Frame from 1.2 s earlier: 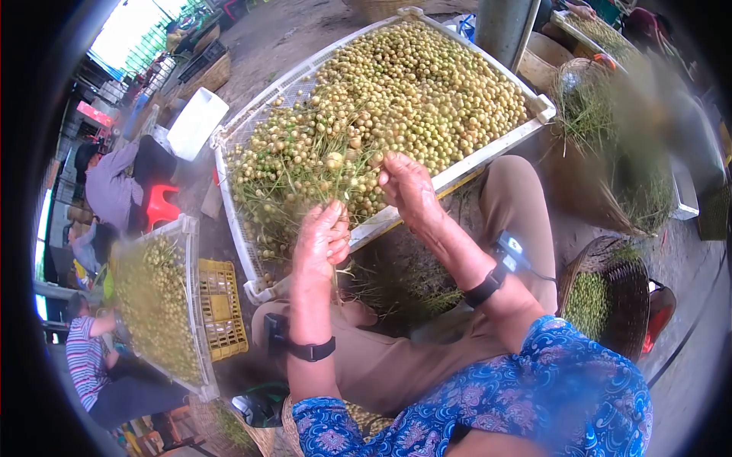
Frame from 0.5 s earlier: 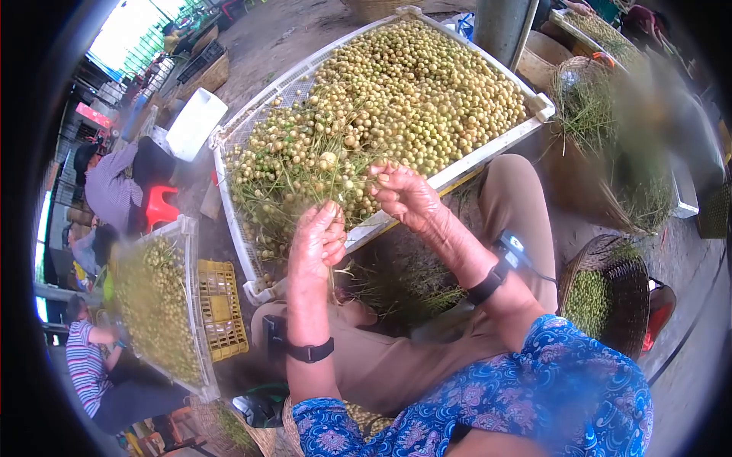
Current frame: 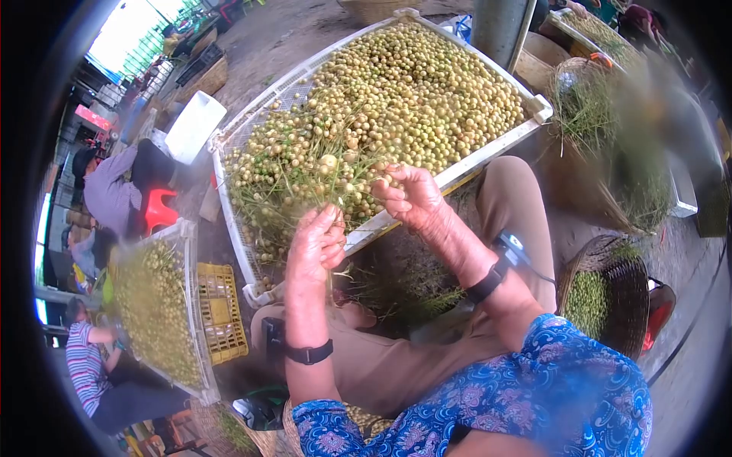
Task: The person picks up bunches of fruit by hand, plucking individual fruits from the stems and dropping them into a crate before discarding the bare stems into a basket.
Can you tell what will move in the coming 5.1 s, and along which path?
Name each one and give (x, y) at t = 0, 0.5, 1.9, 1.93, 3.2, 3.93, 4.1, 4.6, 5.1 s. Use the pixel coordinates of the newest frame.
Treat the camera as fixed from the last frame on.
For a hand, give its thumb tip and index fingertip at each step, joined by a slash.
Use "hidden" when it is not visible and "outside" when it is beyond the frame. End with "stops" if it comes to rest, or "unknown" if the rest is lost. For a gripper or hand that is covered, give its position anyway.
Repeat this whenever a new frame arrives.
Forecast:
bunch of yellow fruit on green stems: (328, 187) (310, 182) (323, 191) (323, 191) (341, 188) (333, 196) (332, 195) (337, 191) (329, 193)
left hand: (331, 204)/(337, 216) (310, 202)/(319, 212) (325, 205)/(335, 215) (327, 205)/(336, 215) (336, 203)/(341, 212) (342, 212)/(349, 220) (341, 209)/(346, 216) (346, 208)/(351, 215) (337, 208)/(342, 211)
right hand: (394, 172)/(379, 165) (383, 148)/(378, 134) (365, 182)/(364, 190) (367, 182)/(365, 192) (611, 213)/(606, 212) (380, 201)/(378, 200) (380, 203)/(383, 206) (378, 182)/(382, 203) (403, 159)/(391, 173)

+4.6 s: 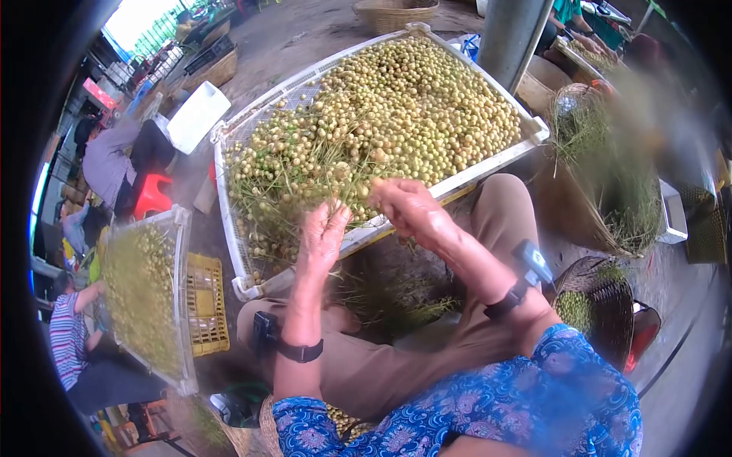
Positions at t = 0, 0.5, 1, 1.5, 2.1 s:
right hand: (378, 185)/(380, 205) (404, 166)/(391, 178) (376, 191)/(377, 204) (390, 174)/(383, 177) (401, 158)/(390, 170)

